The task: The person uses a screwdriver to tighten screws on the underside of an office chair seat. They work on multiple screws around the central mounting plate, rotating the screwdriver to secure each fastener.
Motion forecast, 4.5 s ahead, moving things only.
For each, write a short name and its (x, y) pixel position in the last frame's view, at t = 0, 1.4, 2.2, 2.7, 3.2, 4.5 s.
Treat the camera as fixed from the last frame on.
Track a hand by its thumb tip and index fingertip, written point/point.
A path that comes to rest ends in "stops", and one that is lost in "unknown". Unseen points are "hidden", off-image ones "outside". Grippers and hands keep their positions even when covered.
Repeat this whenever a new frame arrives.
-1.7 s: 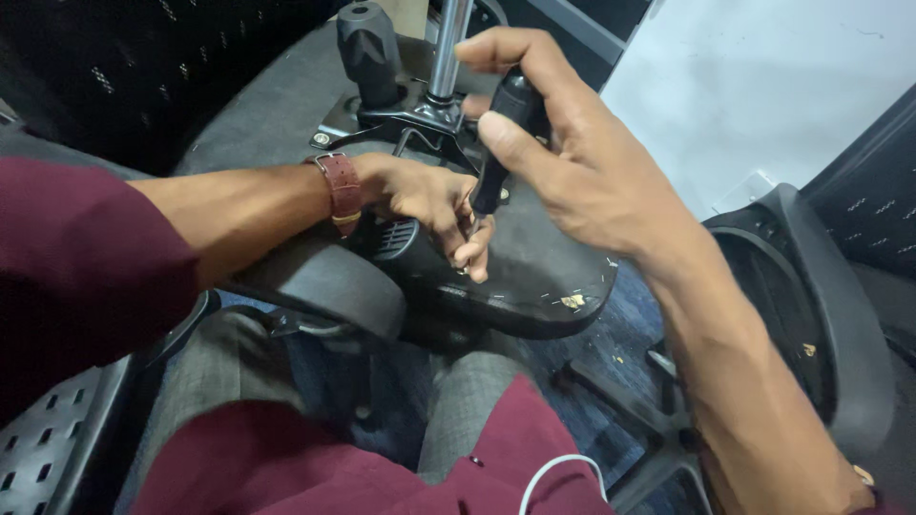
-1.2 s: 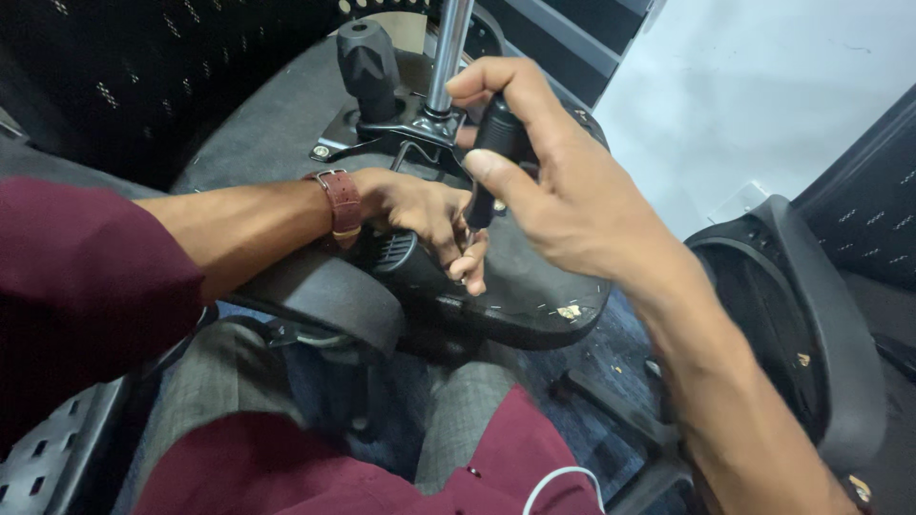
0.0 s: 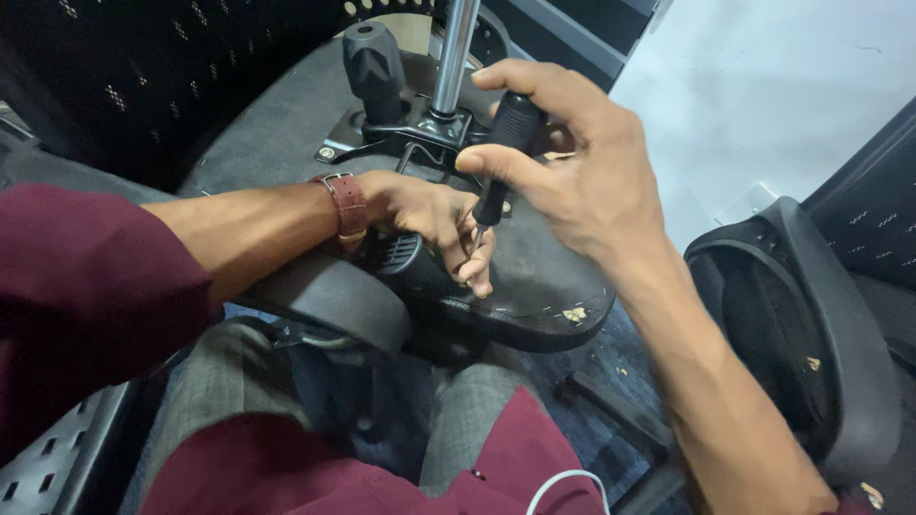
right hand: (469, 161)/(484, 80) (463, 158)/(458, 77) (472, 153)/(485, 51) (492, 141)/(487, 47) (493, 133)/(478, 49) (492, 132)/(482, 58)

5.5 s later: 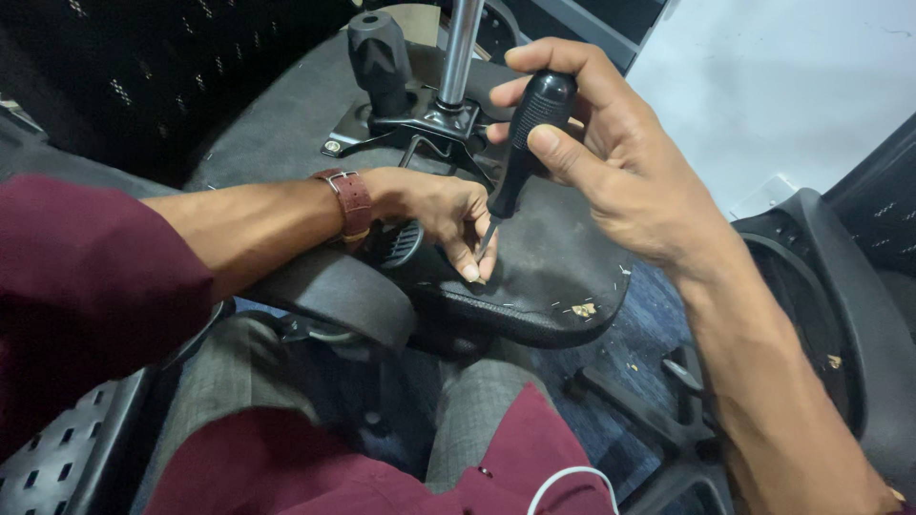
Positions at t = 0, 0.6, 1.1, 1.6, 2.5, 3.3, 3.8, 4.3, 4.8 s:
black-handled screwdriver: (517, 167) (502, 166) (520, 156) (505, 156) (501, 173) (524, 166) (522, 163) (532, 161) (535, 161)
right hand: (528, 140)/(514, 63) (499, 148)/(502, 45) (529, 116)/(537, 50) (512, 143)/(509, 51) (488, 156)/(491, 75) (496, 142)/(521, 52) (497, 133)/(529, 60) (513, 129)/(552, 48) (514, 141)/(554, 37)

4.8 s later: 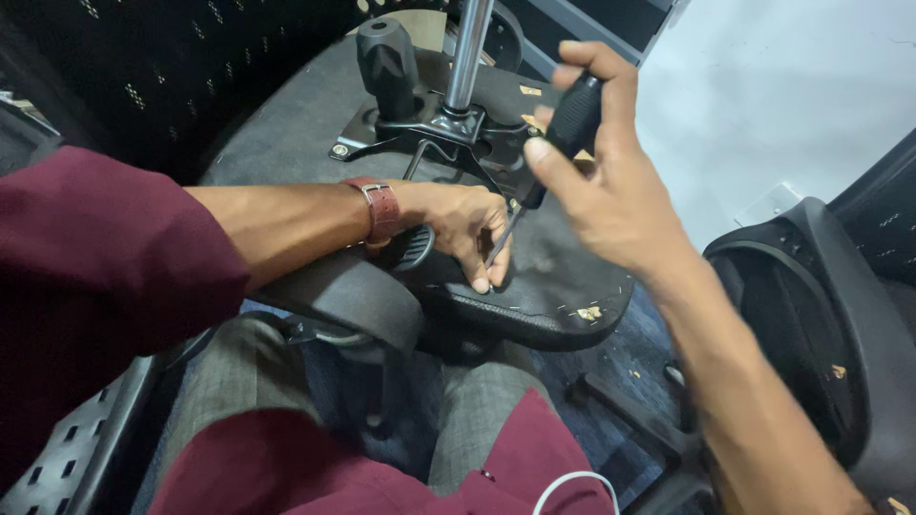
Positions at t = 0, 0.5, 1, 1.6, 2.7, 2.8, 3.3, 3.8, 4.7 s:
right hand: (525, 150)/(565, 48) (508, 140)/(551, 43) (539, 144)/(548, 44) (534, 138)/(565, 72) (534, 146)/(538, 53) (538, 159)/(544, 68) (517, 151)/(548, 79) (535, 139)/(560, 86) (508, 139)/(546, 53)

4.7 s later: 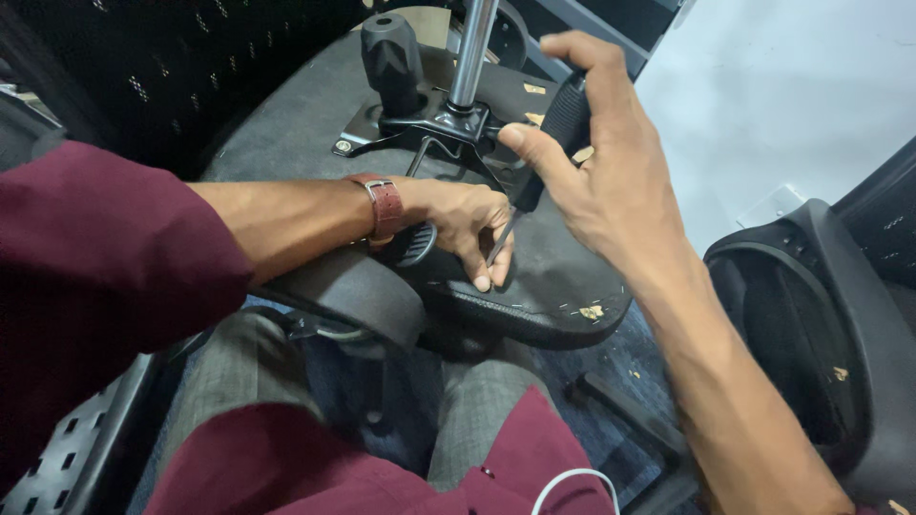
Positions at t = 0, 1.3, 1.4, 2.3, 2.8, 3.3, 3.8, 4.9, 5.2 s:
black-handled screwdriver: (542, 166) (538, 163) (540, 159) (540, 155) (535, 157) (525, 157) (533, 158) (539, 162) (536, 169)
right hand: (513, 135)/(553, 49) (524, 141)/(559, 64) (519, 116)/(549, 34) (542, 135)/(590, 66) (540, 144)/(563, 53) (513, 150)/(538, 38) (531, 139)/(551, 62) (530, 126)/(537, 74) (514, 143)/(528, 74)

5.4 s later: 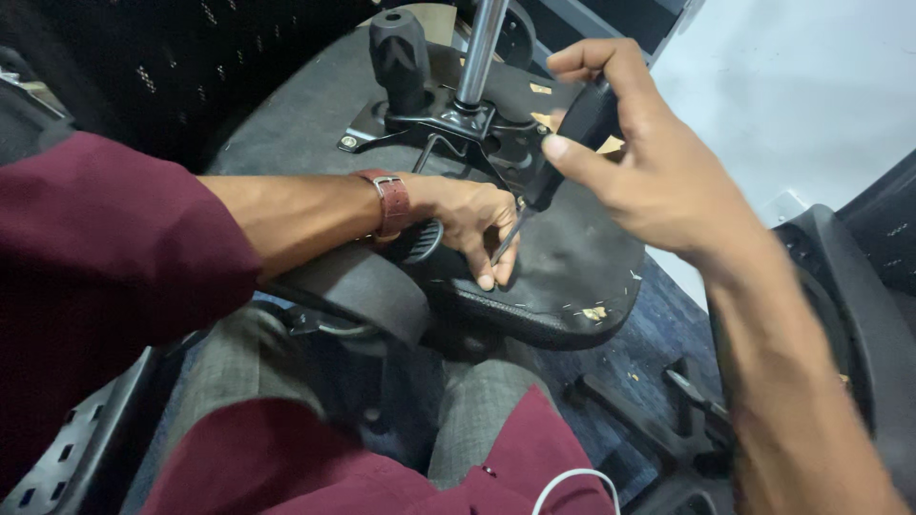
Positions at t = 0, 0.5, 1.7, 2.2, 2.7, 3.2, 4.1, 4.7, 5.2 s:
right hand: (538, 145)/(547, 64) (541, 118)/(544, 75) (539, 132)/(559, 64) (557, 140)/(559, 67) (551, 161)/(542, 98) (548, 164)/(549, 94) (546, 162)/(545, 88) (528, 161)/(567, 89) (526, 137)/(591, 96)

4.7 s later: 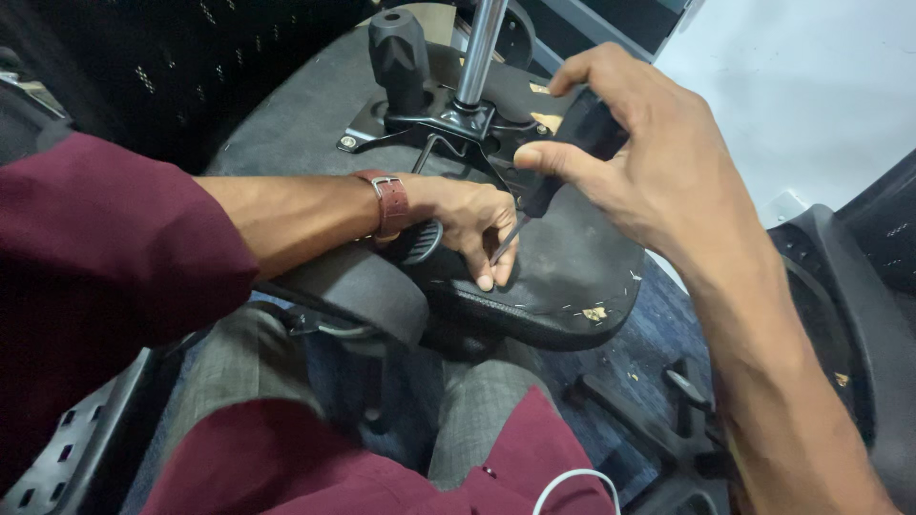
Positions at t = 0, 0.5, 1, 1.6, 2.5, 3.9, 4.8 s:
black-handled screwdriver: (554, 173) (555, 172) (547, 180) (551, 188) (535, 186) (557, 177) (550, 175)
right hand: (527, 160)/(567, 88) (526, 136)/(590, 95) (545, 157)/(573, 103) (533, 180)/(545, 129) (552, 166)/(584, 123) (566, 210)/(537, 134) (549, 192)/(537, 119)

